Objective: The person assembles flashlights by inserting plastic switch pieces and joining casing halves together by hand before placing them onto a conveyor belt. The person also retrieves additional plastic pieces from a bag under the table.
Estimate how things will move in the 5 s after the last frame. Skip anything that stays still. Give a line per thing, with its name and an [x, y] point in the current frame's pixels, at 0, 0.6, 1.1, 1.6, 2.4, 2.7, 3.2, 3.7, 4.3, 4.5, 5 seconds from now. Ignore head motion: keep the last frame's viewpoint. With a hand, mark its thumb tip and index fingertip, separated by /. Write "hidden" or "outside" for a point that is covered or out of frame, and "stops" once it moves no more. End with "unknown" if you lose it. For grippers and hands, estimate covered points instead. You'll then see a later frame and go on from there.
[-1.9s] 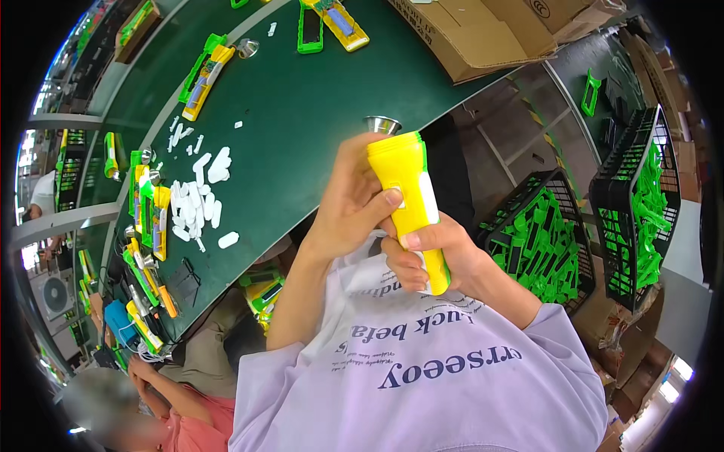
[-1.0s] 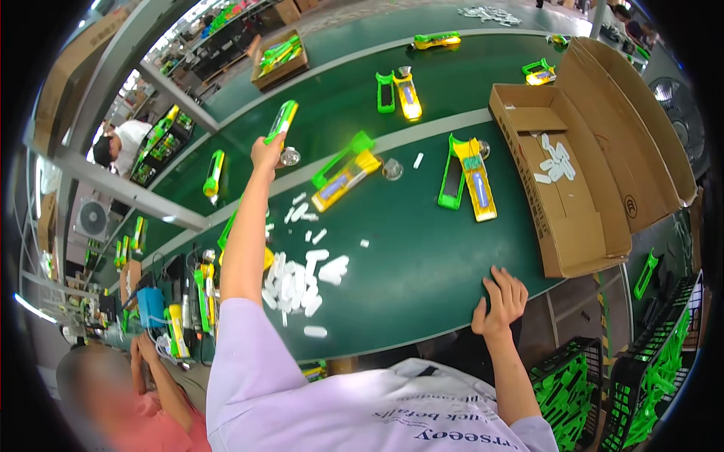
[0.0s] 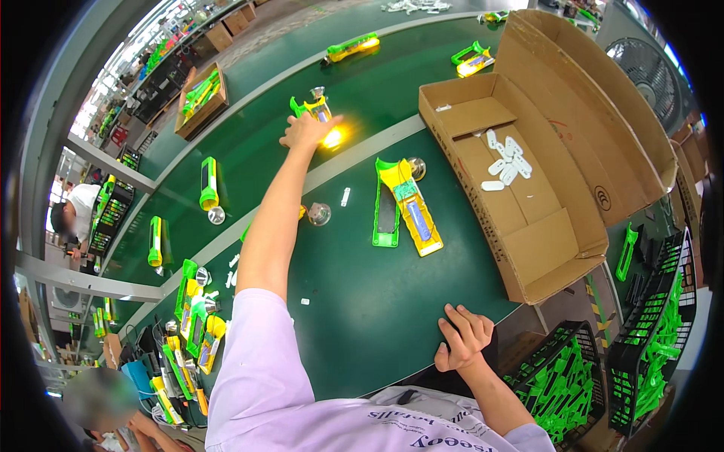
yellow and green flashlight: [319, 119] [404, 305] [419, 391] [423, 403] [429, 404] [428, 404] [427, 403] [428, 398] [426, 397] [429, 396] [447, 399]
left hand: [339, 119]/[308, 125] [378, 280]/[355, 258] [390, 368]/[386, 343] [401, 398]/[388, 355] [419, 403]/[401, 368] [418, 400]/[401, 366] [419, 399]/[403, 366] [425, 400]/[411, 370] [429, 388]/[424, 382] [395, 381]/[392, 371] [280, 342]/[278, 332]
right hand: [442, 343]/[444, 322] [428, 338]/[425, 311] [425, 362]/[410, 345] [427, 381]/[418, 354] [424, 393]/[417, 364] [425, 395]/[418, 366] [422, 394]/[418, 366] [423, 391]/[416, 365] [416, 396]/[426, 365] [415, 389]/[425, 365] [423, 392]/[438, 371]

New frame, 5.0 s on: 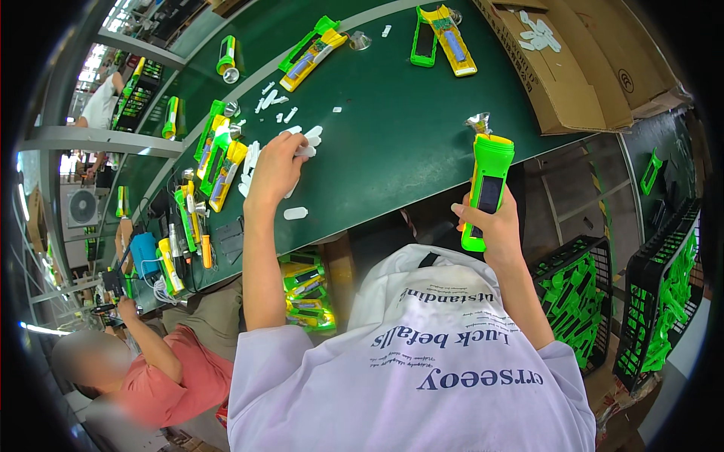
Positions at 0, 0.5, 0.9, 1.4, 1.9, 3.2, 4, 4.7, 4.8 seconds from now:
yellow and green flashlight: [488, 192] [484, 195] [492, 195] [475, 201] [472, 204] [458, 200] [490, 212] stops
white oval plastic cover: hidden [318, 133] [362, 182] [354, 182] [460, 191] hidden [505, 206] stops
left hand: [304, 158]/[305, 146] [310, 163]/[315, 150] [354, 188]/[363, 175] [345, 192]/[354, 172] [459, 202]/[455, 179] [469, 186]/[457, 173] [300, 148]/[303, 138] [277, 122]/[272, 116] [279, 118]/[273, 114]
right hand: [455, 209]/[472, 188] [454, 213]/[472, 195] [469, 217]/[476, 190] [456, 229]/[456, 196] [453, 231]/[454, 196] [440, 225]/[469, 202] [490, 237]/[469, 220] [496, 226]/[470, 204] [497, 226]/[470, 204]

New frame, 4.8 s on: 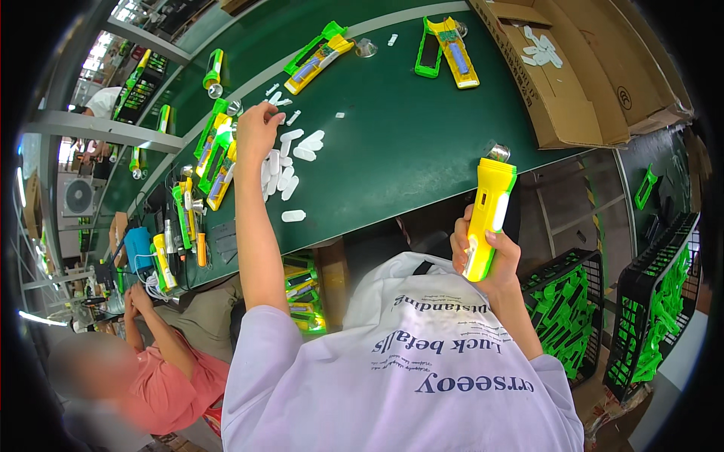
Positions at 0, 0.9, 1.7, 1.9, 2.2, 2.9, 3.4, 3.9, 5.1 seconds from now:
yellow and green flashlight: [488, 218] [480, 218] [480, 226] [483, 231] [484, 232] [472, 237] [452, 239] [455, 251] [282, 22]
white oval plastic cover: [500, 211] [497, 210] [500, 221] [505, 226] [506, 227] [494, 231] [476, 240] [459, 249] hidden
small white plastic switch: [278, 113] [441, 189] [475, 216] [484, 220] [485, 222] [471, 227] hidden hidden hidden
left hand: [281, 120]/[275, 115] [454, 199]/[438, 186] [472, 215]/[472, 208] [480, 223]/[480, 214] [485, 227]/[479, 209] [474, 228]/[466, 181] [437, 278]/[464, 198] [438, 257]/[445, 220] [280, 23]/[256, 23]
right hand: [492, 236]/[467, 213] [490, 235]/[461, 221] [494, 244]/[459, 236] [504, 251]/[465, 246] [502, 255]/[466, 248] [480, 262]/[457, 255] [476, 263]/[480, 227] [467, 284]/[460, 260] [471, 158]/[480, 133]

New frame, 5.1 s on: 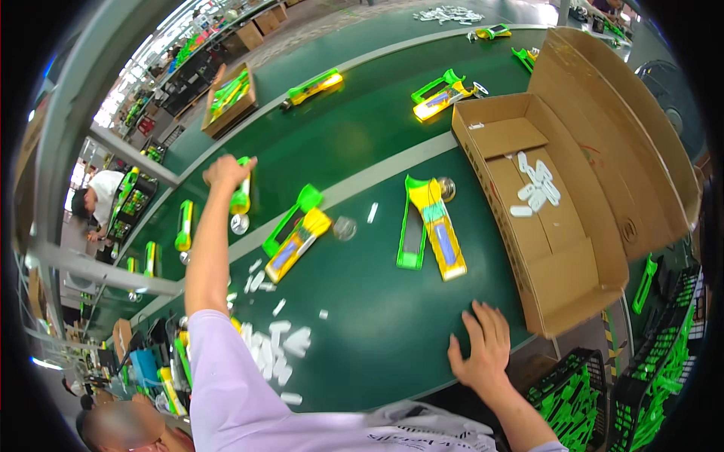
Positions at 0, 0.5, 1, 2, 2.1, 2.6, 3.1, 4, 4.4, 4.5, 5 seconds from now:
yellow and green flashlight: [241, 186] [229, 206] [209, 245] stops
yellow and green flashlight: [315, 87] [306, 89] [432, 405] [427, 401] [428, 401] [436, 399] [439, 400] [440, 404] [461, 401] stops
left hand: [247, 161]/[223, 158] [317, 97]/[306, 82] [405, 406]/[448, 401] [419, 414]/[402, 379] [422, 414]/[404, 378] [437, 415]/[416, 378] [441, 415]/[433, 386] [445, 405]/[431, 398] [272, 344]/[264, 339] [264, 343]/[253, 335] [257, 343]/[250, 327]
right hand: [453, 341]/[463, 317] [451, 344]/[462, 317] [453, 364]/[412, 370] [450, 381]/[422, 379] [451, 381]/[422, 380] [456, 385]/[434, 378] [457, 389]/[433, 384] [425, 413]/[440, 384] [437, 408]/[455, 389] [436, 410]/[454, 389] [434, 417]/[449, 386]

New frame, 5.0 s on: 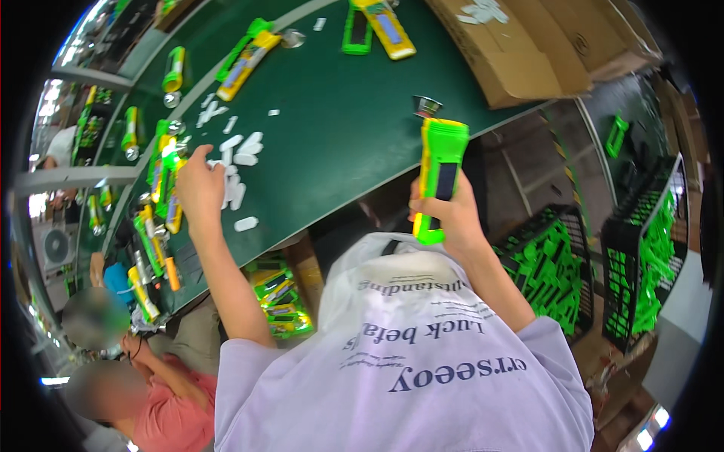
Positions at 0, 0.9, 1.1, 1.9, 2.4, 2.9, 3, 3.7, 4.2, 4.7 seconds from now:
yellow and green flashlight: [438, 181] [441, 183] [442, 184] [436, 189] [445, 187] [440, 190] [429, 193] [413, 180] [423, 186] [417, 199]
white oval plastic cover: hidden [219, 170] [221, 169] [412, 175] [432, 184] [430, 186] [415, 192] hidden hidden [421, 206]
left hand: [218, 168]/[211, 154] [225, 178]/[222, 162] [222, 178]/[219, 160] [414, 187]/[410, 165] [425, 193]/[428, 171] [421, 189]/[424, 173] [411, 178]/[413, 169] [433, 179]/[409, 159] [447, 190]/[414, 165] [428, 168]/[416, 140]
right hand: [411, 207]/[423, 168] [417, 209]/[426, 176] [416, 210]/[427, 177] [417, 222]/[418, 180] [424, 218]/[426, 170] [422, 223]/[418, 181] [411, 224]/[408, 186] [399, 212]/[427, 182] [403, 209]/[432, 184] [404, 233]/[417, 192]

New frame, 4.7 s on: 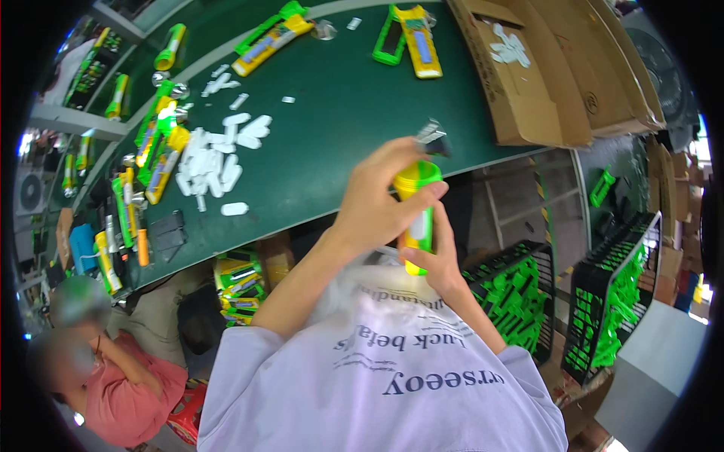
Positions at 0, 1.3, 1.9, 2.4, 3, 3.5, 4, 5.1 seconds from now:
yellow and green flashlight: [417, 217] [442, 232] [443, 225] [441, 225] [429, 230] [426, 234] [425, 233] [216, 10]
white oval plastic cover: [420, 224] hidden hidden [469, 225] [459, 229] [458, 231] [455, 231] hidden
left hand: [438, 190]/[431, 161] [241, 84]/[234, 81] [440, 223]/[438, 217] [443, 219]/[441, 216] [438, 218]/[428, 158] [436, 221]/[433, 164] [431, 221]/[429, 163] outside
right hand: [397, 247]/[413, 210] [441, 265]/[421, 245] [460, 259]/[425, 245] [459, 258]/[429, 247] [435, 259]/[422, 256] [424, 262]/[418, 260] [427, 263]/[419, 259] [433, 170]/[436, 144]

